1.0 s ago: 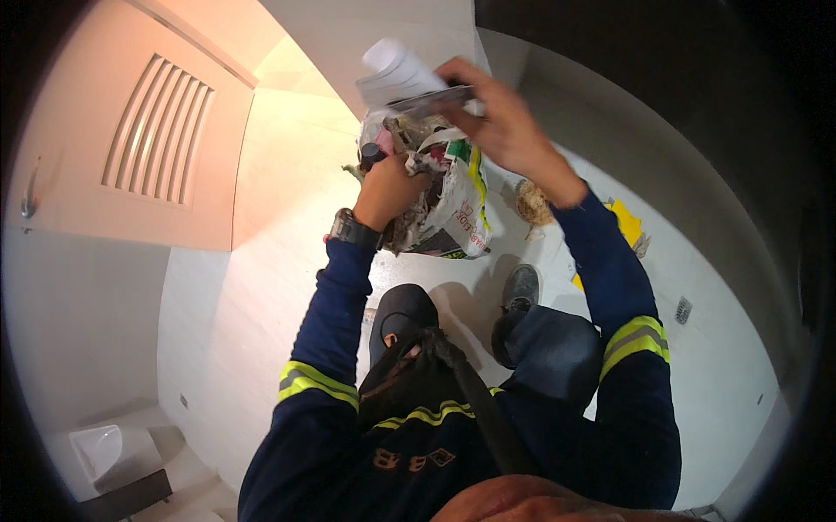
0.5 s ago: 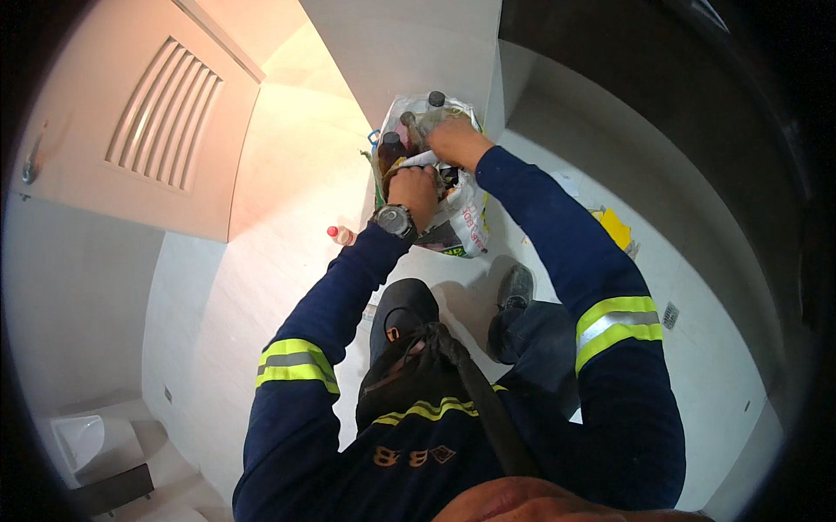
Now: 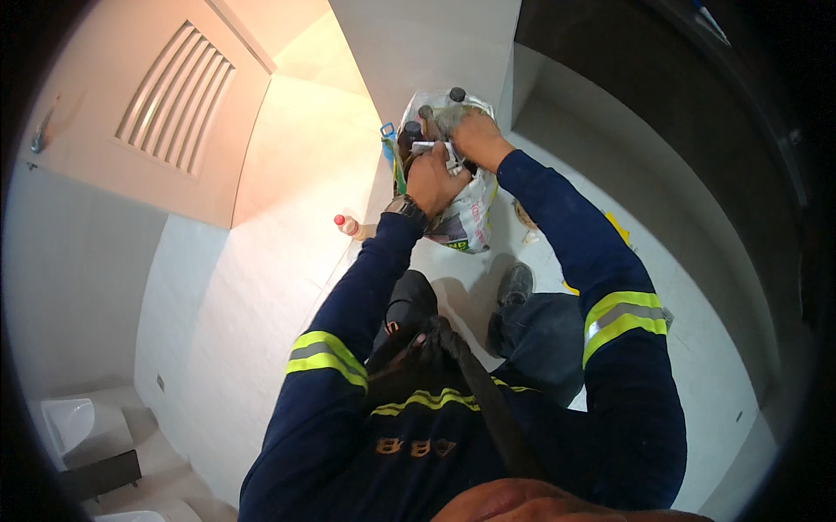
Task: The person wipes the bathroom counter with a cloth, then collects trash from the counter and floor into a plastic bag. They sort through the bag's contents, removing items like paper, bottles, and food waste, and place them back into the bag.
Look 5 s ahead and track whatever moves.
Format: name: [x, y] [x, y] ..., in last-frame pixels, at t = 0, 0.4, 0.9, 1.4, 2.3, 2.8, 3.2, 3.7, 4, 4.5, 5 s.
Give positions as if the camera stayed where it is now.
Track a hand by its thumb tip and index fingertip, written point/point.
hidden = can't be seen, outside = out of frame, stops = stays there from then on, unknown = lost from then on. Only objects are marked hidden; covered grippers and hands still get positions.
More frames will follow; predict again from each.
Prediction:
large yellow sheet: [617, 230] [617, 230] [617, 230] [617, 230] [617, 230] [601, 251] [595, 301] stops
crumpled white tissue: hidden hidden hidden [612, 257] [612, 257] [597, 259] [606, 311] [593, 252] [579, 223] [568, 192] [558, 228]
crumpled grey scrap: [630, 254] [630, 254] [630, 254] [630, 254] [630, 254] [630, 254] [630, 254] [601, 248] hidden hidden hidden
small folded yellow sheet: hidden hidden hidden [578, 222] [578, 222] [578, 222] [578, 222] [578, 222] [574, 221] [552, 258] [552, 258]
stained crumpled rag: [451, 162] [451, 173] [410, 175] hidden hidden hidden hidden hidden hidden hidden hidden
left hand: [468, 171]/[447, 158] [448, 176]/[438, 152] [403, 188]/[393, 207] [408, 183]/[412, 201] [384, 202]/[380, 220] [387, 262]/[386, 267] [400, 259]/[399, 263] [404, 261]/[404, 263] [407, 259]/[408, 262] [417, 261]/[413, 262] [421, 260]/[416, 261]
right hand: [459, 138]/[459, 135] [461, 127]/[451, 111] [426, 172]/[421, 156] [428, 190]/[428, 182] [454, 169]/[448, 150] [583, 273]/[600, 276] [613, 294]/[615, 297] [590, 255]/[592, 251] [585, 226]/[589, 209] [571, 200]/[573, 187] [557, 234]/[569, 219]

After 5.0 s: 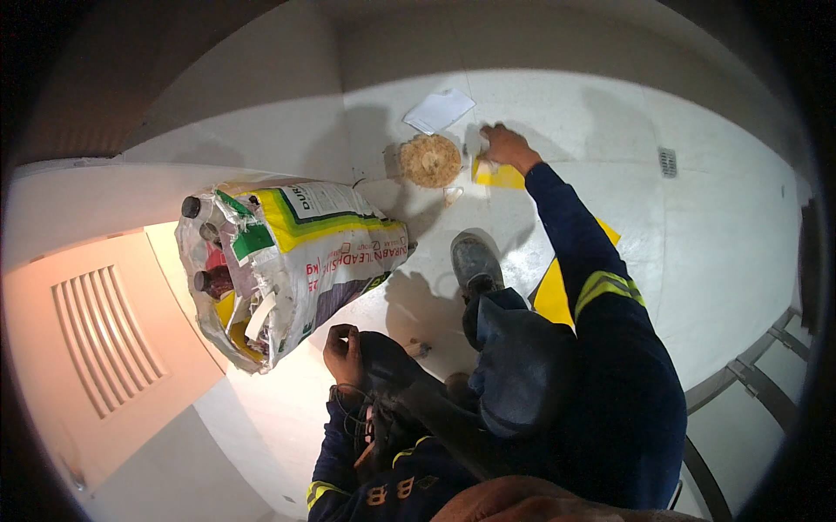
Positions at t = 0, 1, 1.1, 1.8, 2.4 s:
large yellow sheet: [556, 287] [556, 287] [556, 287] [556, 287] [583, 265]
crumpled white tissue: [482, 141] [446, 201] [443, 199] [235, 188] [253, 226]
small white paper scrap: [452, 194] [446, 217] [445, 213] hidden hidden
left hand: [354, 329]/[351, 330] [355, 332]/[353, 333] [354, 332]/[352, 332] [360, 327]/[358, 326] [354, 353]/[354, 352]
right hand: [481, 160]/[482, 131] [447, 221]/[441, 200] [444, 220]/[440, 199] [191, 286]/[167, 242] [588, 247]/[608, 241]

